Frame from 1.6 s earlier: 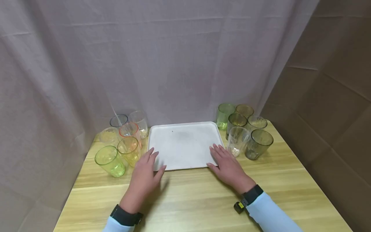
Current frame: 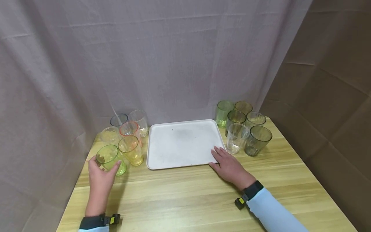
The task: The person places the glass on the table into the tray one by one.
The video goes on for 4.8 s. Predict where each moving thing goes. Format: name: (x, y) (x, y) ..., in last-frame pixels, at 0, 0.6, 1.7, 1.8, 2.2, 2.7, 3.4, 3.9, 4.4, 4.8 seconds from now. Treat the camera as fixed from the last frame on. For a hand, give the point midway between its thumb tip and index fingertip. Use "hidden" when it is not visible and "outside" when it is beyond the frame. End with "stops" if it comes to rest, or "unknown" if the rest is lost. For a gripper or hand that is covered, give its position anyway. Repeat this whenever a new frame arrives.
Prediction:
light green glass: (111, 160) (117, 170) (151, 155) (152, 152) (157, 138) (155, 125) (157, 118) stops
left hand: (116, 157) (122, 165) (157, 153) (158, 149) (161, 135) (160, 122) (161, 115) (161, 116) (163, 120) (165, 133)

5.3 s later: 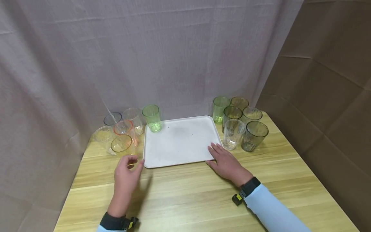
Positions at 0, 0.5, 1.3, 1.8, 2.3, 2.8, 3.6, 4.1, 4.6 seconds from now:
yellow glass: (124, 149) (124, 149) (124, 149) (137, 142) (147, 132) stops
left hand: (147, 158) (128, 153) (132, 149) (144, 141) (153, 130) (154, 130) (155, 132) (145, 143) (117, 145)

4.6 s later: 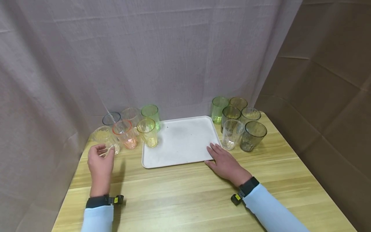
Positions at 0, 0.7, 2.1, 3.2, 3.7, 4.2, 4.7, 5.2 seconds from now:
clear glass: (107, 140) (106, 139) (121, 147) (146, 148) stops
left hand: (116, 145) (112, 135) (126, 142) (154, 145) (154, 146) (154, 147) (157, 155) (156, 156)

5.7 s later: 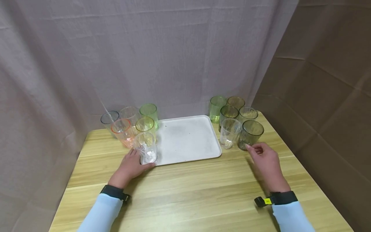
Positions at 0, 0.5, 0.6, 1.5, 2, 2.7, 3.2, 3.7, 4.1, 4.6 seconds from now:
dark smoky gray glass: (250, 135) (251, 135) (250, 135) (247, 147) (216, 151) (182, 147) (172, 134) (168, 121) (168, 116) (167, 115)
right hand: (254, 146) (257, 131) (257, 131) (251, 144) (221, 148) (187, 143) (177, 130) (175, 116) (175, 111) (174, 111)

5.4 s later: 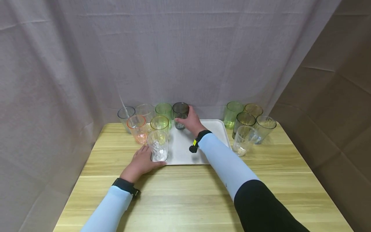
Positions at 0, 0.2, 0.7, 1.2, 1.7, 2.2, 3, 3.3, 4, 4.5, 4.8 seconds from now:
clear glass: (244, 140) (244, 140) (244, 140) (244, 140) (244, 140) (244, 140) (245, 141) (242, 136) (196, 131) (183, 127) (181, 129)
right hand: (188, 112) (188, 112) (192, 115) (210, 142) (243, 155) (257, 149) (252, 137) (247, 134) (203, 127) (190, 124) (188, 125)

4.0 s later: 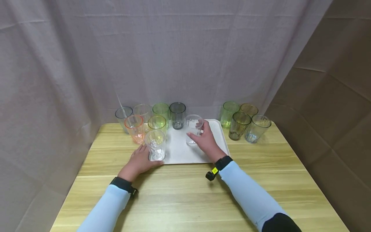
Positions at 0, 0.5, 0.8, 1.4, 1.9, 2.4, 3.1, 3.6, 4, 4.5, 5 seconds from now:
clear glass: (194, 130) (180, 127) (179, 128) stops
pale blue glass: (257, 129) (257, 129) (257, 129) (257, 129) (257, 129) (257, 129) (257, 129) (258, 130) (259, 130) (257, 139) (226, 140)
right hand: (200, 126) (187, 123) (185, 125) (184, 126) (191, 127) (218, 140) (268, 132) (264, 126) (266, 127) (262, 135) (231, 136)

